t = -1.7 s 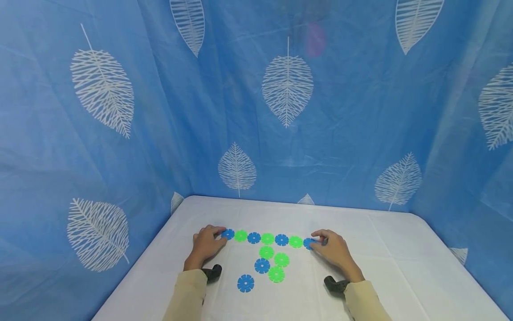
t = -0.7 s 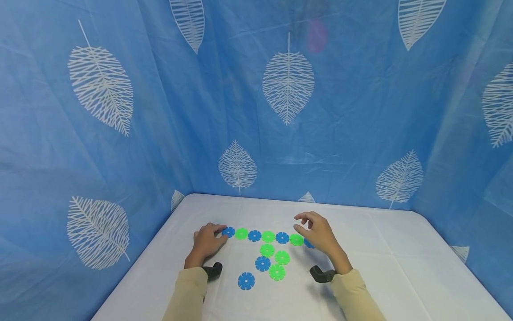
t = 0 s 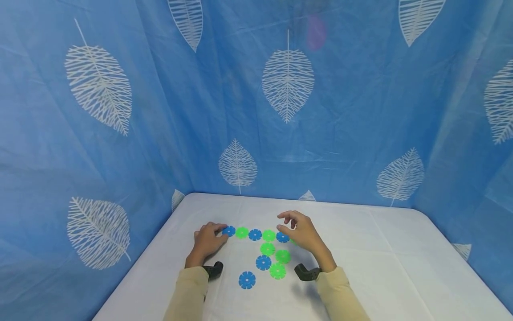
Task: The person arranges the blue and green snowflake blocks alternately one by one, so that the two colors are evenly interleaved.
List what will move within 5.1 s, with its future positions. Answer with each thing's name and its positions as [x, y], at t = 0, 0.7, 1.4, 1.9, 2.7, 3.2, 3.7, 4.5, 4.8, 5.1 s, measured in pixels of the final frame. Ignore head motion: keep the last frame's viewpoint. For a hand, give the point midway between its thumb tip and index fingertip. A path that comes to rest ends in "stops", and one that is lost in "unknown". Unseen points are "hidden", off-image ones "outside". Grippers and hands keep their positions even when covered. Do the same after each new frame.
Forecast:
green snowflake block: [268, 250] [268, 250] [268, 250] [267, 249] [267, 249] [267, 250] [267, 248] [269, 244] [270, 240] [274, 235]
right hand: [279, 224] [270, 235] [268, 246] [269, 250] [268, 251] [268, 251] [268, 250] [269, 245] [270, 239] [275, 233]

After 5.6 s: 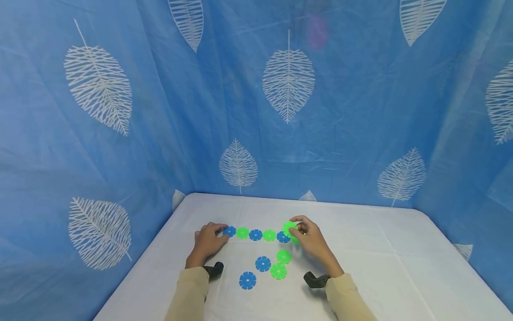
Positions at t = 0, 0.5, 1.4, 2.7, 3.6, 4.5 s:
green snowflake block: [290, 229] [309, 227] [328, 241] [327, 243] hidden [328, 243]
right hand: [291, 226] [311, 224] [329, 238] [328, 243] [307, 234] [276, 238]

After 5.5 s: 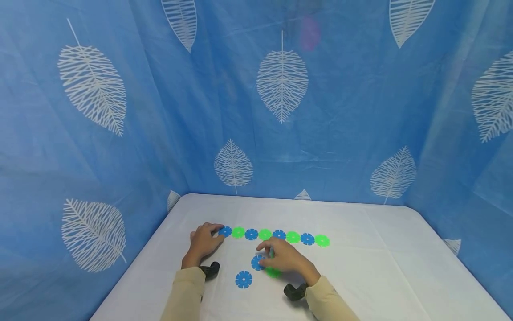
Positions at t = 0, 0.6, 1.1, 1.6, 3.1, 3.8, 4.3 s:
blue snowflake block: [258, 262] [258, 263] [259, 262] [259, 263] [263, 246] [286, 235] [315, 228]
right hand: [259, 258] [260, 264] [260, 265] [260, 265] [264, 249] [289, 239] [318, 231]

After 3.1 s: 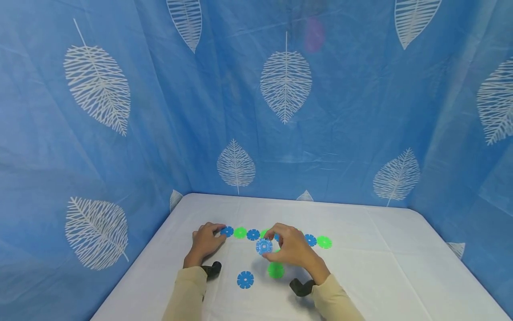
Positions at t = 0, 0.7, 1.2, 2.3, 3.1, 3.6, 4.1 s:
blue snowflake block: [265, 247] [288, 235] [317, 229] [340, 240] stops
right hand: [266, 250] [291, 240] [320, 233] [341, 241] [342, 246] [342, 246] [341, 237]

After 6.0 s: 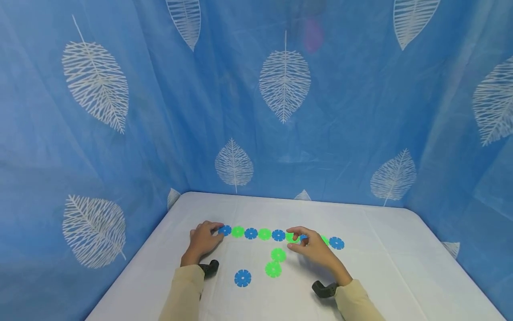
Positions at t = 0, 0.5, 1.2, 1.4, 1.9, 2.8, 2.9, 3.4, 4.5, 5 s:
green snowflake block: [278, 255] [278, 255] [278, 255] [279, 255] [279, 256] [279, 255] [279, 255] [281, 254] [296, 234] [326, 227]
right hand: [290, 241] [283, 251] [282, 257] [282, 257] [281, 258] [282, 258] [282, 258] [282, 255] [304, 232] [335, 227]

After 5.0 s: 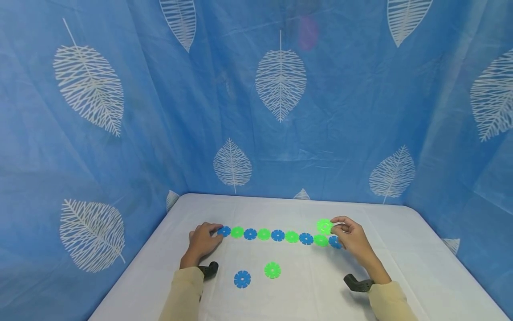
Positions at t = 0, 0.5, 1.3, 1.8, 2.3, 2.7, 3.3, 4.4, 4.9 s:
green snowflake block: [325, 226] [347, 233] [352, 242] stops
right hand: [333, 226] [357, 233] [364, 242] [362, 245] [353, 240] [333, 234] [284, 239] [246, 261] [240, 275]

